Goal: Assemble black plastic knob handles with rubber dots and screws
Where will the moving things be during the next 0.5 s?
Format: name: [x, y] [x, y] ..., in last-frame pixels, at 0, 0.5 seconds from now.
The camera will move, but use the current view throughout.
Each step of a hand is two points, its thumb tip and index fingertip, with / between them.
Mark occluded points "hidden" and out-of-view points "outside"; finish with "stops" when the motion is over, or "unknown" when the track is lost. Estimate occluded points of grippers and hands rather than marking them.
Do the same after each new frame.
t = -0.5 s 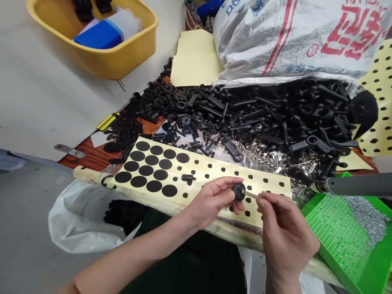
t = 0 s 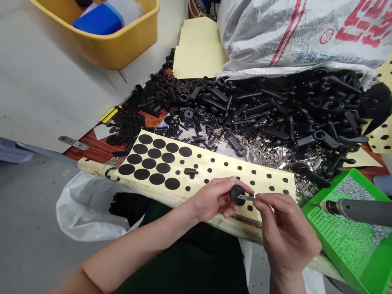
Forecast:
left hand: [237, 178]/[249, 192] [244, 189]/[251, 189]

